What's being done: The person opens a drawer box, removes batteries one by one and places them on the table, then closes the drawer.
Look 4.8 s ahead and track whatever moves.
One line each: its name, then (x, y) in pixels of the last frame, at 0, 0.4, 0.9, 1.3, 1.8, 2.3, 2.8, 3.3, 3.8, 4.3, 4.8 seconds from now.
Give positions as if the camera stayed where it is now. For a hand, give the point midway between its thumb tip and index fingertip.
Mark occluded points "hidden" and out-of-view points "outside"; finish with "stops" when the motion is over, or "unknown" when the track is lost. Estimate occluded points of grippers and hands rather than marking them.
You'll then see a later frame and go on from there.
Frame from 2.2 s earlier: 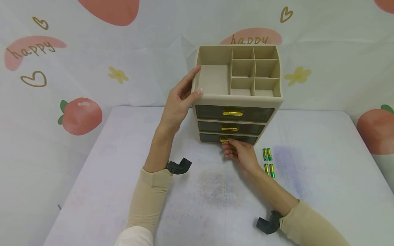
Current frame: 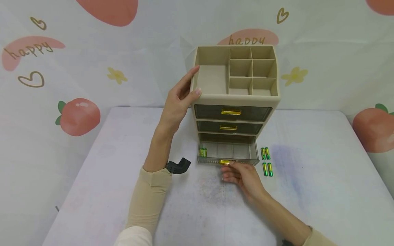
right hand: (225, 166) (225, 171) (225, 174) (223, 176) (222, 181) (220, 185) (217, 185) (214, 178) (213, 167) (211, 160) (210, 156)

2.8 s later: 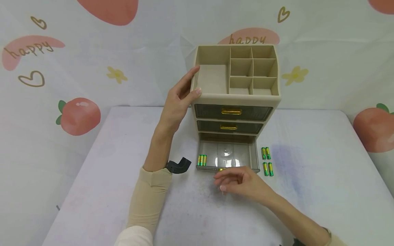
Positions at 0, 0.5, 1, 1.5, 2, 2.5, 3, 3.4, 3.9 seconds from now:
right hand: (217, 185) (214, 177) (213, 167) (211, 160) (210, 156) (207, 157) (206, 160) (204, 162) (204, 162)

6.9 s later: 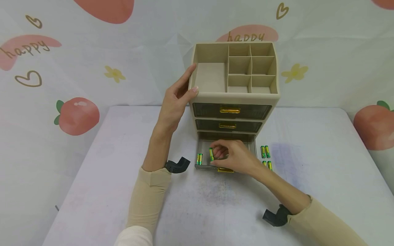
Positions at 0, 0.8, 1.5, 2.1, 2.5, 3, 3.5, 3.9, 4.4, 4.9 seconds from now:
green and gold battery: (212, 154) (228, 157) (241, 161) (251, 166) (258, 170) (264, 174) (271, 179) (272, 181) (271, 184) (270, 185)
right hand: (209, 158) (226, 160) (241, 165) (250, 170) (257, 174) (263, 179) (271, 182) (272, 185) (271, 188) (269, 189)

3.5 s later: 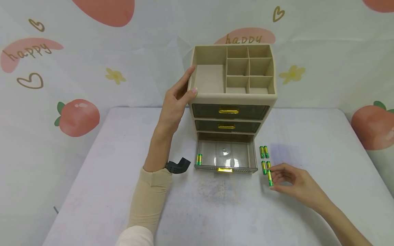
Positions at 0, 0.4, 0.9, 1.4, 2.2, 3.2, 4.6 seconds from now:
green and gold battery: (270, 178) (271, 181) (270, 184) (269, 185) stops
right hand: (270, 182) (271, 185) (270, 188) (268, 189) (267, 188) (267, 178) (226, 163)

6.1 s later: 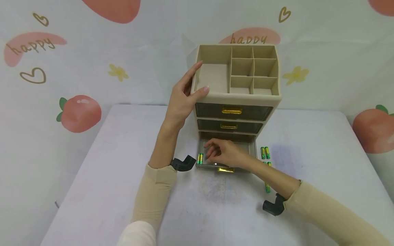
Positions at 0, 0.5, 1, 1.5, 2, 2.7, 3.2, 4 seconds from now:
green and gold battery: (200, 159) (200, 159) (200, 159) (200, 156) (201, 156) (201, 157) (203, 155) (208, 153)

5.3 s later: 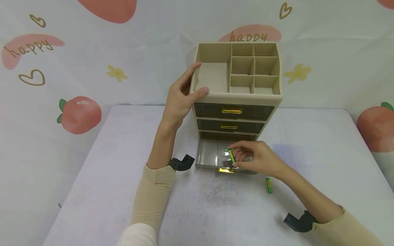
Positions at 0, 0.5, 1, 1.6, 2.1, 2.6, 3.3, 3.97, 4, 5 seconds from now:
green and gold battery: (232, 156) (244, 158) (257, 162) (270, 167) (275, 172) (276, 179) (278, 184) (275, 186) stops
right hand: (231, 159) (243, 160) (256, 165) (270, 170) (275, 175) (277, 182) (279, 188) stops

